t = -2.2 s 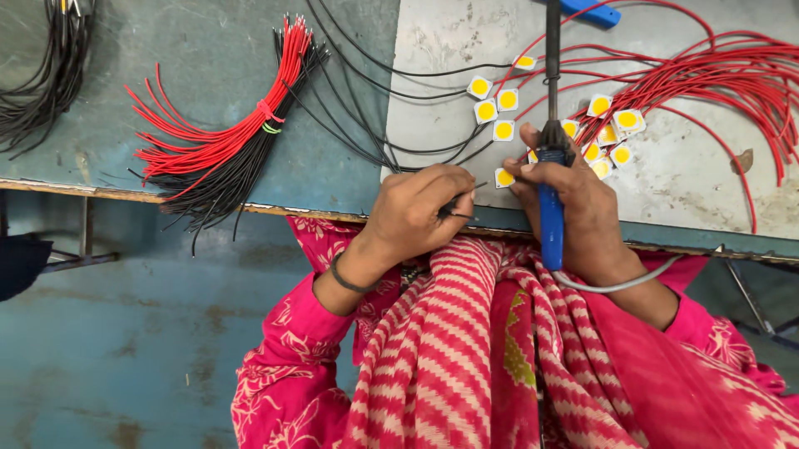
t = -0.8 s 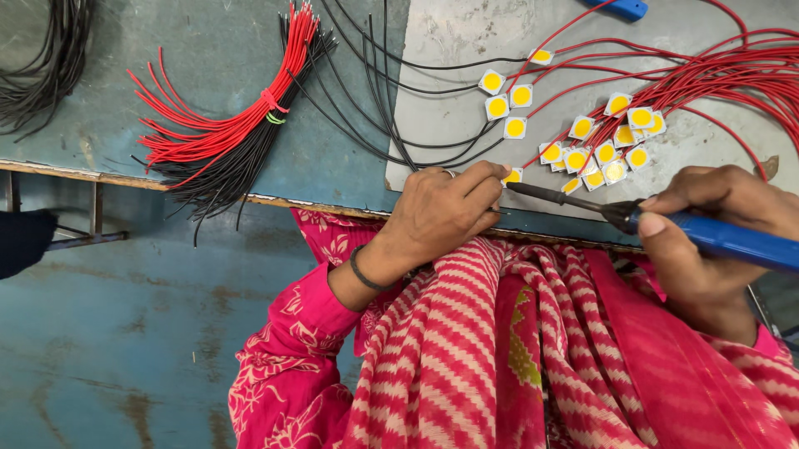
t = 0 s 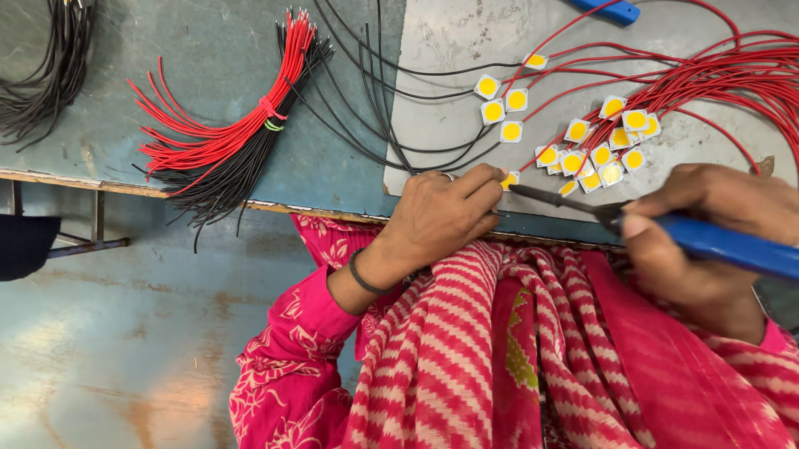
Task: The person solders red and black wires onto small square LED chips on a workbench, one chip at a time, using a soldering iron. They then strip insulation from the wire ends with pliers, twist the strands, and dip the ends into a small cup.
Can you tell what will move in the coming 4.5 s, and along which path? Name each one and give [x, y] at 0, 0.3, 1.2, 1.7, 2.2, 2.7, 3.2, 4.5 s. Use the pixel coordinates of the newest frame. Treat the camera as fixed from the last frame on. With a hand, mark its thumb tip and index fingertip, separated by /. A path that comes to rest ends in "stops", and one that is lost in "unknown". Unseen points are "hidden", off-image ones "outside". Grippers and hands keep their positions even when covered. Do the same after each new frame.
blue-handled soldering iron: [643, 224] [630, 225] [691, 165] [567, 137] [575, 107] [571, 102] [567, 142] [659, 210]
square yellow LED chip with wire: [509, 181] [509, 181] [507, 180] [509, 141] stops
square yellow LED chip with wire: hidden hidden hidden hidden hidden [525, 138] [513, 177] [519, 174]
left hand: [494, 215]/[490, 194] [492, 216]/[489, 195] [492, 212]/[484, 198] [463, 168]/[465, 153] [464, 180]/[474, 165] [485, 192]/[485, 180] [492, 202]/[488, 191] [501, 196]/[496, 183]
right hand: [624, 214]/[644, 209] [618, 209]/[639, 206] [706, 180]/[720, 158] [538, 171]/[547, 149] [523, 158]/[554, 122] [525, 153]/[549, 119] [522, 184]/[546, 162] [666, 198]/[678, 199]

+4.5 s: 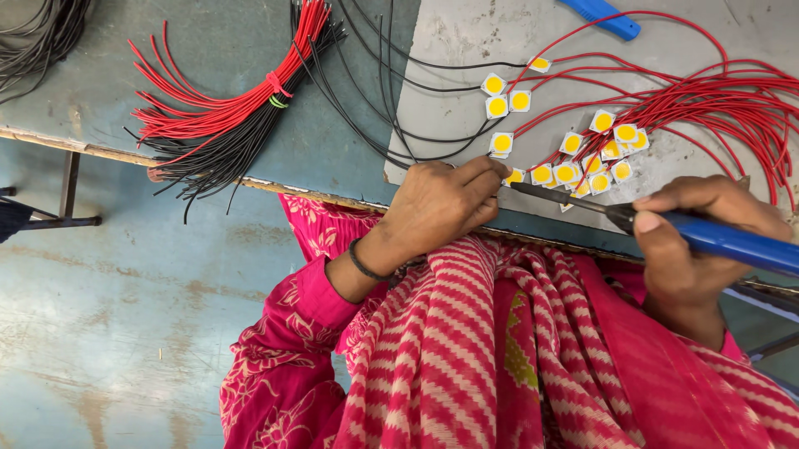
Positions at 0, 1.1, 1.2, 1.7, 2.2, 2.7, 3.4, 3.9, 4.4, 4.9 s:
blue-handled soldering iron: [643, 222] [626, 227] [621, 223] [734, 199] [569, 158] [565, 147] [565, 155] [707, 228] [636, 226] [628, 236]
square yellow LED chip with wire: [514, 178] [514, 178] [514, 178] [512, 178] [503, 130] stops
square yellow LED chip with wire: [542, 175] [542, 175] [542, 175] [542, 175] [533, 167] [514, 178] [516, 186] [519, 179] stops
left hand: [494, 198]/[490, 185] [494, 201]/[491, 184] [494, 200]/[490, 183] [493, 201]/[488, 187] [484, 180]/[479, 161] [495, 196]/[500, 168] [488, 209]/[483, 201] [492, 209]/[485, 199] [498, 210]/[494, 194] [499, 206]/[496, 193]
right hand: [650, 210]/[661, 213] [617, 216]/[630, 212] [609, 211]/[624, 207] [727, 208]/[736, 185] [534, 188]/[552, 173] [512, 190]/[547, 164] [527, 191]/[551, 174] [745, 244]/[741, 215] [636, 210]/[647, 214] [624, 228]/[633, 222]

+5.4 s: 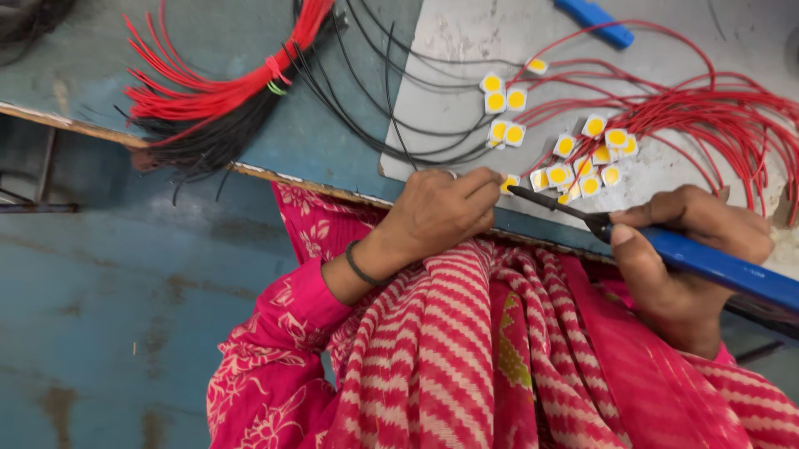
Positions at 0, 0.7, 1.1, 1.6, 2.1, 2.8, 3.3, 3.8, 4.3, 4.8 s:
blue-handled soldering iron: [630, 234] [610, 161] [576, 137] [560, 141] [524, 73] [625, 37] hidden hidden hidden hidden
square yellow LED chip with wire: [509, 185] [509, 185] [509, 185] [516, 163] hidden hidden hidden hidden hidden hidden
bunch of LED chips with red and black wires: [504, 105] [504, 105] [494, 115] [491, 128] [497, 103] outside outside outside outside outside
left hand: [489, 207]/[488, 194] [466, 117]/[453, 77] [428, 100]/[423, 91] [421, 168]/[411, 149] [450, 123]/[441, 118] outside/[135, 1] unknown
right hand: [626, 227]/[640, 232] [589, 186]/[607, 145] [542, 172]/[556, 141] [520, 179]/[542, 148] [505, 128]/[506, 78] [603, 48]/outside unknown

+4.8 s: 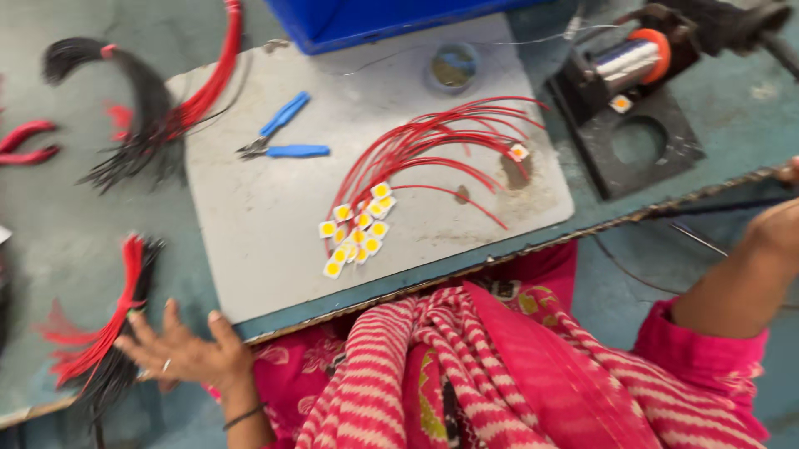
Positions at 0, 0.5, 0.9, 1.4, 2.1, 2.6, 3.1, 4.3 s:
tied bundle of red and black wires: [119, 327] [119, 327] [119, 327] [119, 327] [258, 329] [287, 328] [288, 325] [282, 332]
left hand: [212, 311]/[172, 302] [244, 302]/[206, 292] [246, 302]/[216, 292] [214, 304]/[165, 300] [286, 323]/[293, 308] [315, 326]/[315, 312] [305, 325]/[310, 312] [309, 320]/[307, 312]

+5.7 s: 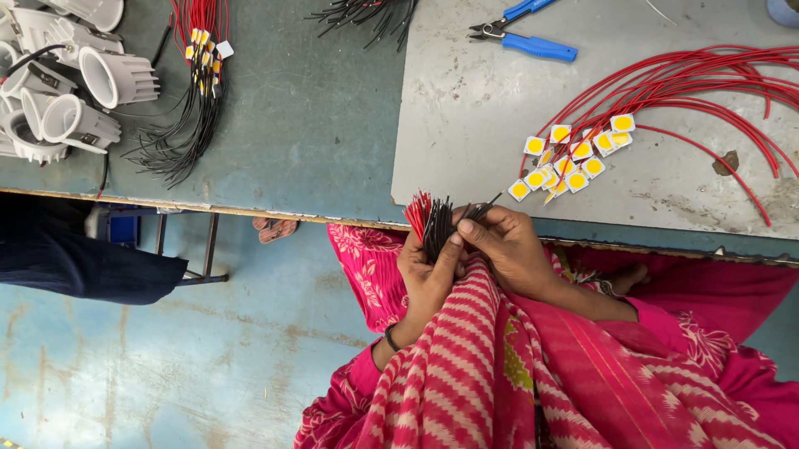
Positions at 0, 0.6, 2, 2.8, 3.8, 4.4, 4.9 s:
tied bundle of red and black wires: [431, 234] [428, 234] [305, 167] stops
small bunch of black wires: [474, 215] [482, 219] [520, 209] [472, 235] [510, 220] [511, 230] [483, 228]
left hand: [455, 236]/[451, 226] [454, 235]/[453, 225] [509, 227]/[523, 231] [462, 258]/[470, 252] [495, 239]/[509, 237] [506, 241]/[515, 231] [479, 234]/[498, 235]
right hand: [466, 223]/[454, 226] [472, 230]/[457, 225] [528, 212]/[509, 205] [475, 243]/[465, 195] [510, 227]/[505, 187] [516, 221]/[507, 194] unknown

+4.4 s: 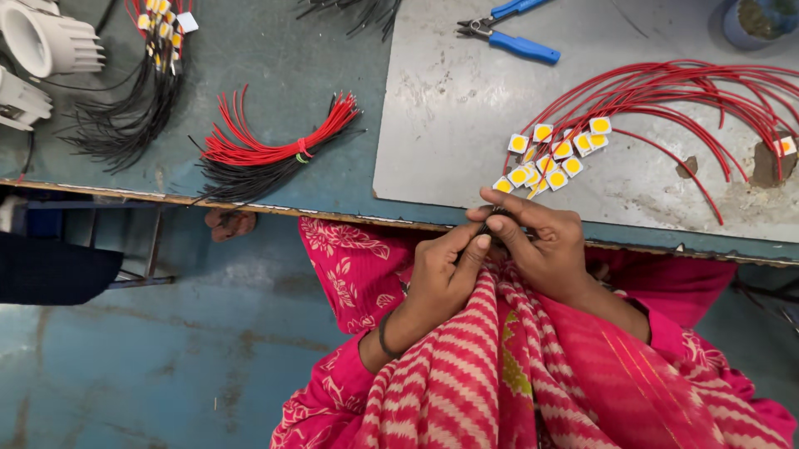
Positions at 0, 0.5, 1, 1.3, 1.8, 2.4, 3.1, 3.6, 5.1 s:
blue-handled cutting pliers: [506, 29] [506, 29] [565, 151] [609, 243] [554, 274] [555, 273] [585, 286] [590, 294] [588, 296]
small bunch of black wires: [489, 227] [461, 225] [473, 223] [499, 227] [507, 245] [506, 250] [517, 255] [515, 251] [532, 246]
left hand: [485, 237]/[492, 228] [457, 231]/[476, 233] [476, 225]/[483, 225] [509, 230]/[508, 227] [517, 246]/[523, 228] [517, 253]/[524, 236] [534, 260]/[537, 246] [530, 255]/[530, 251] [532, 251]/[528, 240]

